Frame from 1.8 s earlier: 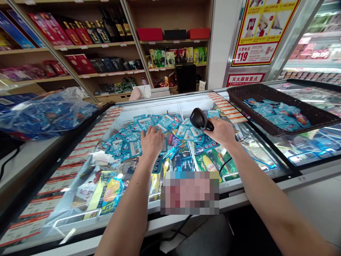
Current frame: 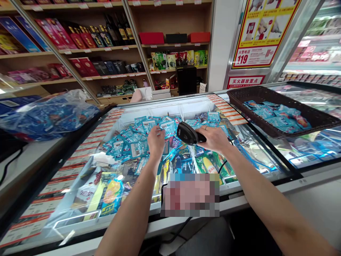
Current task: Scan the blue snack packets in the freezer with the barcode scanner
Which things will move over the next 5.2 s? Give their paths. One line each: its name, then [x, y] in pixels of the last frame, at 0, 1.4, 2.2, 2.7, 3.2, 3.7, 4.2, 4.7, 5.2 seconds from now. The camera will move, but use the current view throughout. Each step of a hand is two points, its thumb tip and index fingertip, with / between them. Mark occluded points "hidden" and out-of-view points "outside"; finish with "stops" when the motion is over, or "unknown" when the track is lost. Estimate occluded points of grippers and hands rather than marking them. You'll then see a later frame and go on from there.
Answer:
black handheld barcode scanner: [189, 134] [198, 122] [197, 124] [195, 127] [196, 126] [190, 130] stops
small blue snack packet: [169, 129] [162, 132] hidden hidden hidden hidden hidden hidden hidden
small blue snack packet: hidden [185, 132] [185, 132] [182, 133] [175, 128] stops
left hand: [165, 131]/[163, 127] [157, 132]/[149, 123] [183, 140]/[179, 132] [183, 139]/[187, 134] [168, 130]/[171, 128] [170, 130]/[165, 121] stops
right hand: [197, 140]/[196, 133] [204, 131]/[205, 124] [204, 132]/[204, 125] [201, 135]/[201, 129] [202, 134]/[203, 128] [197, 138]/[196, 130] stops

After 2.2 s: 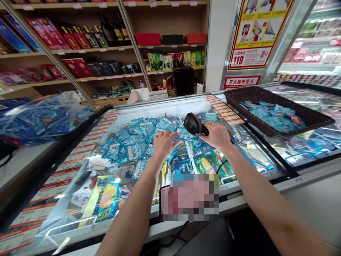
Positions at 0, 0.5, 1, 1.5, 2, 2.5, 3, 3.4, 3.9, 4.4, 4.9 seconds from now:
black handheld barcode scanner: [194, 125] [192, 129] [194, 127] [188, 132] [187, 133] [187, 134] [187, 134] [197, 120] [199, 119] stops
small blue snack packet: [182, 134] [180, 134] [173, 129] [171, 129] [170, 130] [170, 129] [170, 129] [161, 131] hidden hidden hidden
left hand: [181, 141]/[177, 134] [181, 141]/[185, 135] [165, 132]/[169, 130] [167, 131]/[163, 122] [167, 132]/[165, 123] [168, 131]/[165, 123] [168, 132]/[165, 123] [157, 131]/[152, 123] [171, 138]/[170, 136] [183, 135]/[181, 137] [194, 136]/[188, 140]
right hand: [201, 133]/[201, 126] [199, 136]/[199, 130] [200, 135]/[201, 129] [195, 139]/[194, 131] [195, 140]/[194, 133] [194, 141]/[194, 134] [194, 141]/[193, 133] [203, 130]/[204, 123] [204, 129]/[206, 123] stops

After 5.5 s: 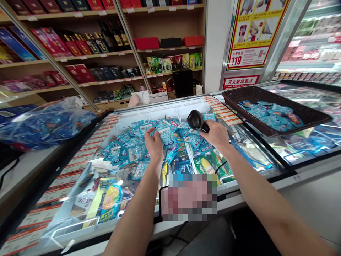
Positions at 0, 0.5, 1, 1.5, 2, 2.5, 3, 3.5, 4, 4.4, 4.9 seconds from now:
black handheld barcode scanner: [197, 121] [191, 127] [186, 135] [186, 136] [189, 130] [198, 121] [200, 119] [201, 119] [200, 118] [200, 117] [189, 128]
small blue snack packet: [165, 135] [169, 129] [170, 132] [170, 132] [168, 129] [168, 125] hidden hidden hidden hidden hidden
small blue snack packet: hidden hidden hidden hidden hidden hidden hidden [185, 127] [186, 126] [182, 127] [169, 130]
left hand: [156, 131]/[155, 130] [172, 134]/[161, 123] [170, 135]/[170, 130] [170, 135]/[170, 131] [167, 134]/[162, 125] [172, 138]/[174, 132] [171, 140]/[173, 135] [184, 134]/[180, 136] [199, 130]/[189, 137] [189, 126]/[187, 130] [163, 129]/[162, 128]
right hand: [201, 131]/[203, 124] [197, 135]/[198, 128] [194, 142]/[192, 134] [194, 142]/[192, 135] [195, 138]/[195, 130] [202, 130]/[205, 124] [204, 128]/[207, 124] [204, 127]/[207, 124] [203, 127]/[207, 123] [204, 126]/[207, 122] [195, 136]/[196, 129]

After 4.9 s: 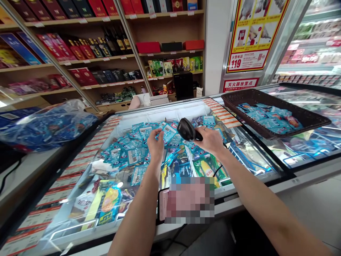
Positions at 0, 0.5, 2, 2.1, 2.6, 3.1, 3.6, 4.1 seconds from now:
black handheld barcode scanner: [188, 131] [184, 137] [194, 126] [195, 125] [195, 125] [194, 125] [189, 131] [185, 135]
small blue snack packet: hidden hidden hidden hidden [175, 126] [177, 124] [171, 131] [172, 132]
left hand: [162, 132]/[162, 130] [164, 133]/[165, 131] [174, 140]/[175, 137] [175, 138]/[175, 137] [183, 127]/[174, 130] [183, 129]/[172, 122] [166, 133]/[165, 129] [170, 135]/[168, 129]
right hand: [194, 138]/[195, 131] [191, 144]/[191, 136] [199, 134]/[201, 129] [199, 134]/[202, 128] [199, 133]/[201, 128] [199, 133]/[201, 127] [195, 139]/[195, 132] [192, 142]/[191, 136]

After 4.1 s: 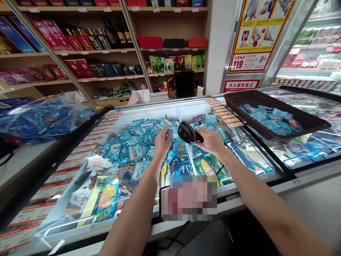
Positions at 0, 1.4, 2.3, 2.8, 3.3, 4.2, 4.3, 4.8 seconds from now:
black handheld barcode scanner: [189, 133] [189, 133] [200, 122] [198, 124] [197, 124] [196, 125] [196, 125] [192, 130]
small blue snack packet: hidden hidden hidden [184, 133] [183, 132] [177, 132] [177, 130] [174, 129]
left hand: [173, 132]/[171, 126] [174, 133]/[173, 126] [184, 140]/[188, 133] [185, 141]/[184, 134] [180, 137]/[180, 135] [176, 132]/[173, 132] [173, 132]/[170, 127] [169, 132]/[164, 126]
right hand: [195, 140]/[195, 134] [196, 141]/[197, 134] [204, 131]/[207, 125] [202, 133]/[204, 126] [202, 134]/[203, 125] [202, 134]/[203, 126] [201, 134]/[202, 127] [199, 138]/[199, 131]

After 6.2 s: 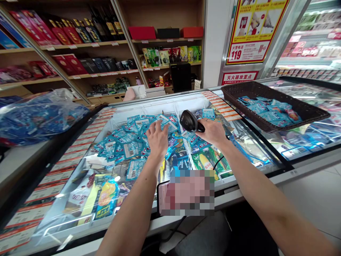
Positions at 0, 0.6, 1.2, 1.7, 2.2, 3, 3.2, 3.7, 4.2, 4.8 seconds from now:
black handheld barcode scanner: [191, 122] [191, 121] [191, 122] [192, 121] [191, 122] [187, 127] stops
small blue snack packet: hidden [184, 134] [185, 134] [181, 130] [174, 127] [170, 125] stops
left hand: [167, 132]/[171, 126] [180, 137]/[182, 131] [184, 140]/[187, 136] [177, 131]/[178, 130] [171, 128]/[168, 122] stops

